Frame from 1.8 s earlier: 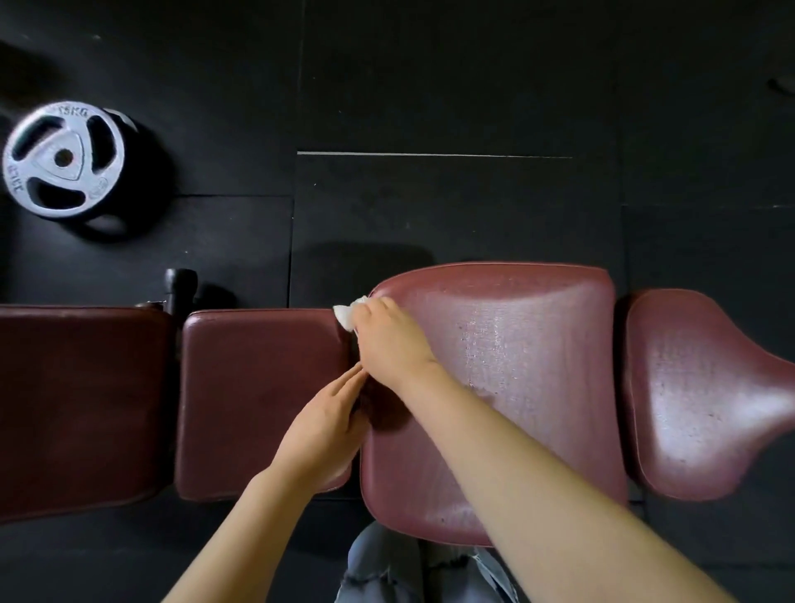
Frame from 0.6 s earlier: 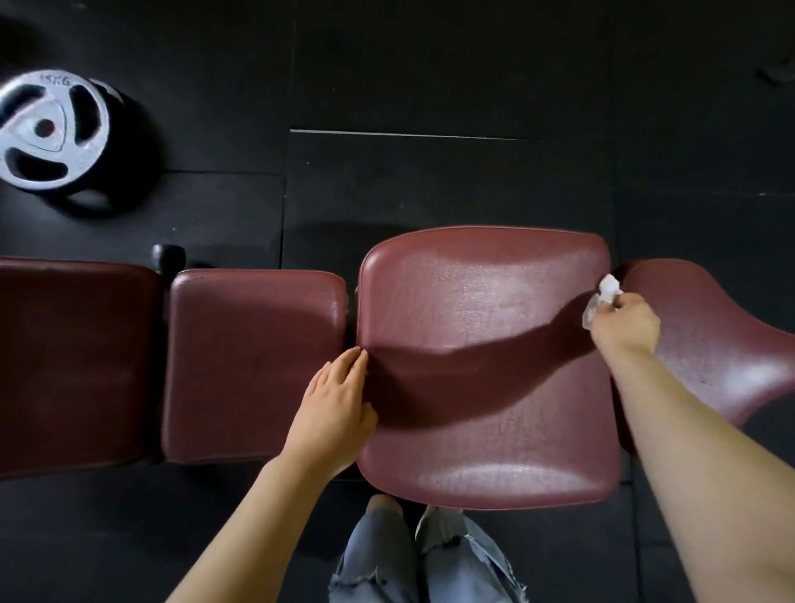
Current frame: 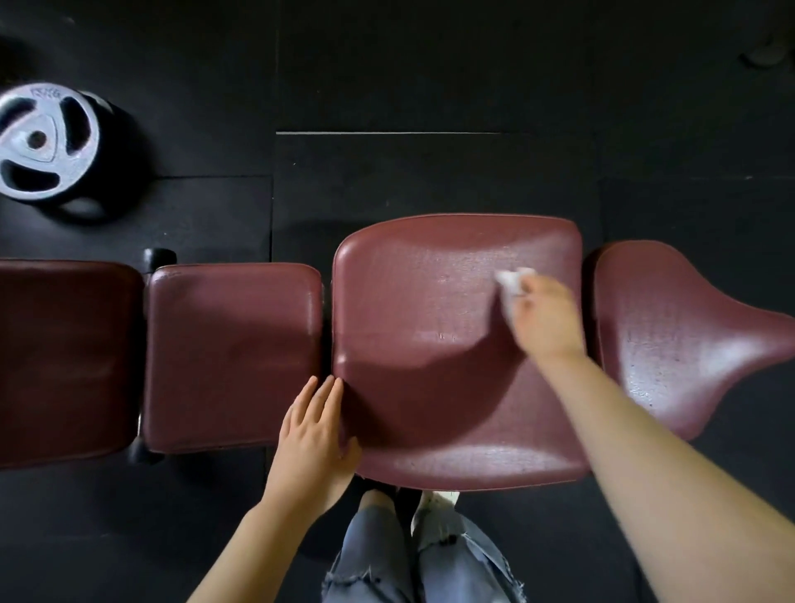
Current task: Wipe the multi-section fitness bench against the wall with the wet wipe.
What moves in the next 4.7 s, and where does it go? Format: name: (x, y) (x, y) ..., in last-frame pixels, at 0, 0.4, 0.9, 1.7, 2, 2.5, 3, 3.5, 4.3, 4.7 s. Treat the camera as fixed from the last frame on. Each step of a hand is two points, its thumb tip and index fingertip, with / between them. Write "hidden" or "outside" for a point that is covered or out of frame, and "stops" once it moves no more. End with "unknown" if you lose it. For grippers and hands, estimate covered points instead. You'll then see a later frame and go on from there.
white wet wipe: (512, 286) (380, 291) (554, 324) (557, 337) (324, 365) (528, 358) (495, 365) (324, 418) (307, 477) (575, 431)
left hand: (353, 436)/(336, 377) (363, 442)/(336, 377) (362, 460)/(332, 389) (363, 455)/(332, 388) (362, 457)/(334, 390) (367, 456)/(331, 397) (364, 507)/(335, 452) (351, 510)/(336, 452) (311, 518)/(294, 462) (349, 507)/(342, 449)
right hand: (515, 287)/(511, 292) (393, 317)/(377, 306) (561, 339)/(561, 335) (557, 351)/(554, 350) (343, 377)/(325, 369) (529, 376)/(525, 377) (508, 378)/(496, 368) (346, 429)/(336, 418) (322, 476)/(313, 464) (588, 451)/(585, 439)

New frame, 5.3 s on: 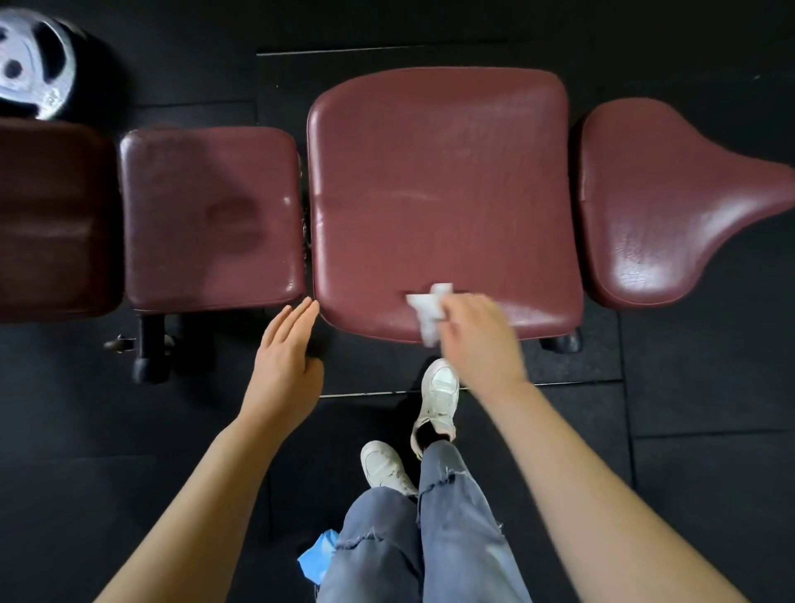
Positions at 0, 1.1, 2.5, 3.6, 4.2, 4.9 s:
white wet wipe: (431, 310) (447, 333) (311, 83) (371, 51) (385, 95) (421, 62)
left hand: (297, 362)/(308, 298) (310, 359)/(324, 296) (289, 330)/(291, 270) (308, 270)/(314, 209) (318, 269)/(317, 216) (343, 267)/(346, 218)
right hand: (450, 324)/(435, 325) (472, 352)/(468, 346) (322, 82)/(325, 75) (389, 49)/(389, 53) (400, 92)/(403, 93) (435, 63)/(439, 63)

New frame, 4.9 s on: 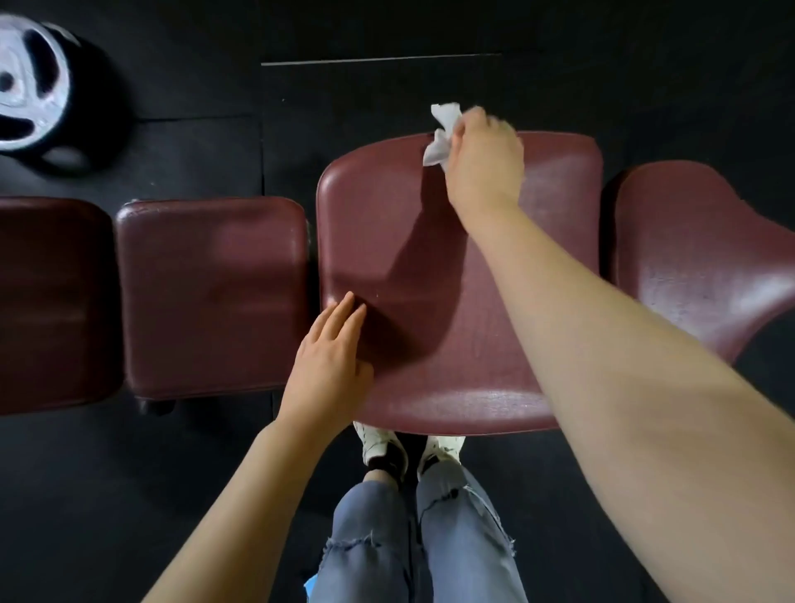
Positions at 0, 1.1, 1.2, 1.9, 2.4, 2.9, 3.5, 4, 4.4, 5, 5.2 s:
white wet wipe: (442, 133) (526, 246) (537, 142) (570, 146) (587, 218) (591, 333) (788, 447) hidden hidden hidden hidden
left hand: (354, 361)/(357, 303) (388, 355)/(372, 294) (395, 354)/(373, 294) (411, 363)/(377, 294) (428, 355)/(374, 288) (431, 353)/(372, 295) (532, 448)/(490, 355) unknown
right hand: (458, 136)/(462, 133) (541, 248)/(545, 261) (556, 137)/(556, 146) (580, 148)/(581, 155) (596, 222)/(594, 230) (600, 344)/(596, 350) outside unknown

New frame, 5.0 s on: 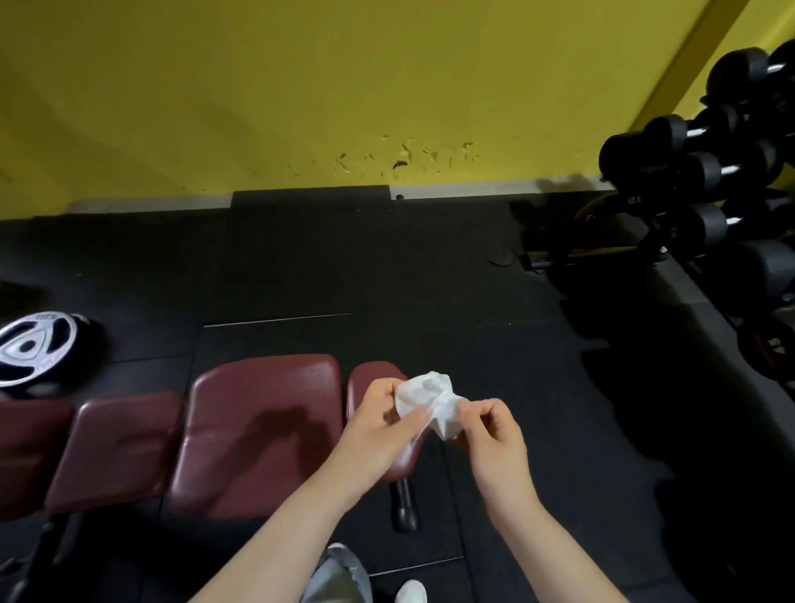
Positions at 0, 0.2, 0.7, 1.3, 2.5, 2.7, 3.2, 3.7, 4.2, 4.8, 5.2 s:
white wet wipe: (430, 402) (423, 384) (393, 345) (406, 361) (349, 402) (365, 465) (374, 459) (378, 467) (390, 454) (401, 442) (383, 390)
left hand: (428, 407)/(416, 392) (435, 402)/(415, 357) (374, 330)/(381, 317) (401, 356)/(397, 345) (342, 437)/(340, 425) (341, 449)/(341, 431) (345, 454)/(345, 437) (352, 451)/(350, 431) (353, 445)/(344, 422) (362, 444)/(353, 421) (362, 440)/(353, 418)
right hand: (462, 406)/(461, 425) (451, 380)/(455, 401) (415, 362)/(408, 353) (407, 355)/(410, 348) (361, 413)/(358, 413) (379, 461)/(376, 464) (395, 457)/(386, 461) (404, 473)/(392, 471) (410, 456)/(397, 459) (413, 451)/(407, 446) (393, 391)/(390, 391)

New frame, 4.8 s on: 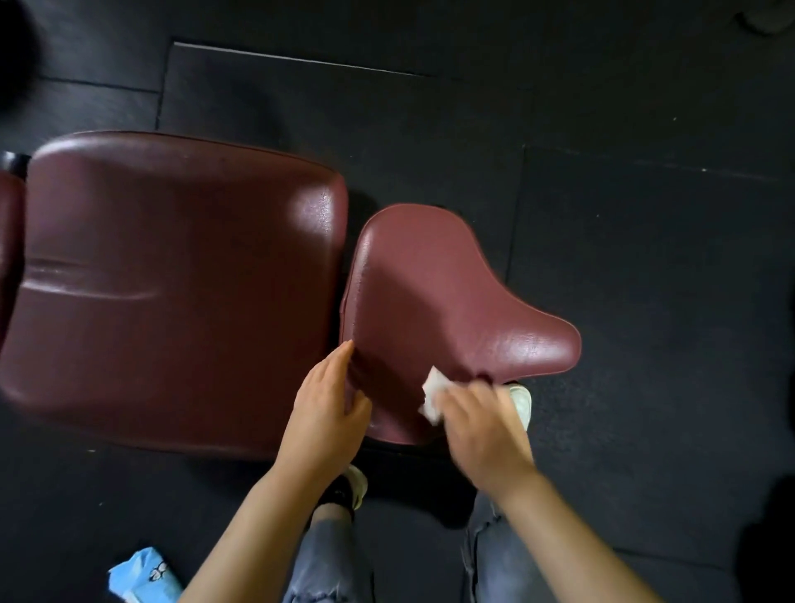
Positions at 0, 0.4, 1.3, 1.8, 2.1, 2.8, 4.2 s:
white wet wipe: (435, 394) (428, 285) (478, 308) (491, 308) (537, 311) (449, 365) (424, 404)
left hand: (354, 393)/(348, 334) (355, 388)/(348, 331) (351, 385)/(348, 333) (361, 390)/(360, 333) (363, 385)/(361, 329) (338, 384)/(339, 335) (314, 393)/(310, 340)
right hand: (454, 419)/(444, 411) (449, 295)/(443, 292) (505, 319)/(499, 322) (524, 332)/(517, 326) (546, 337)/(547, 330) (443, 390)/(424, 387) (445, 399)/(439, 405)

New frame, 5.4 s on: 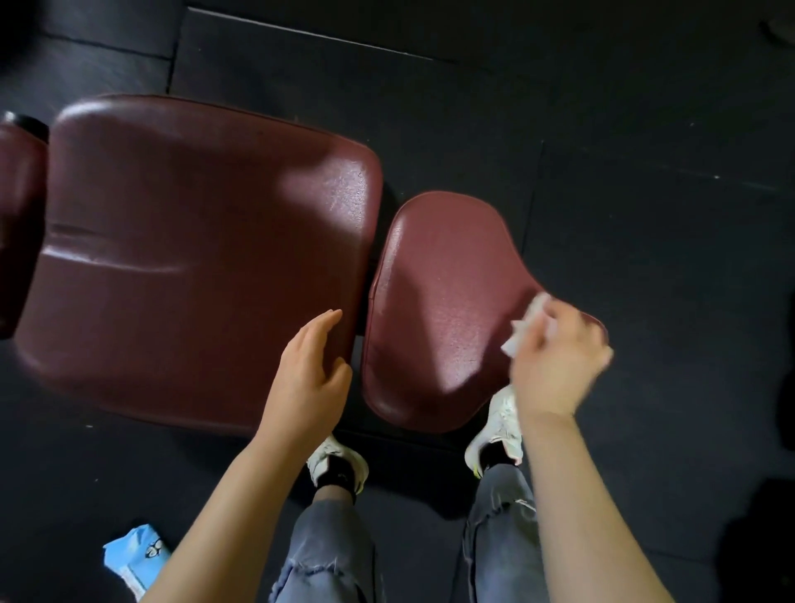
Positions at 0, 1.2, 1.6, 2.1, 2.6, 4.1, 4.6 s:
white wet wipe: (527, 324) (479, 249) (502, 245) (413, 192) (539, 266) hidden hidden
left hand: (337, 358)/(337, 305) (364, 365)/(365, 314) (373, 379)/(375, 325) (375, 388)/(376, 330) (379, 387)/(376, 330) unknown
right hand: (538, 324)/(534, 322) (494, 252)/(490, 247) (512, 244)/(509, 235) (423, 184)/(422, 179) (563, 258)/(559, 253) unknown

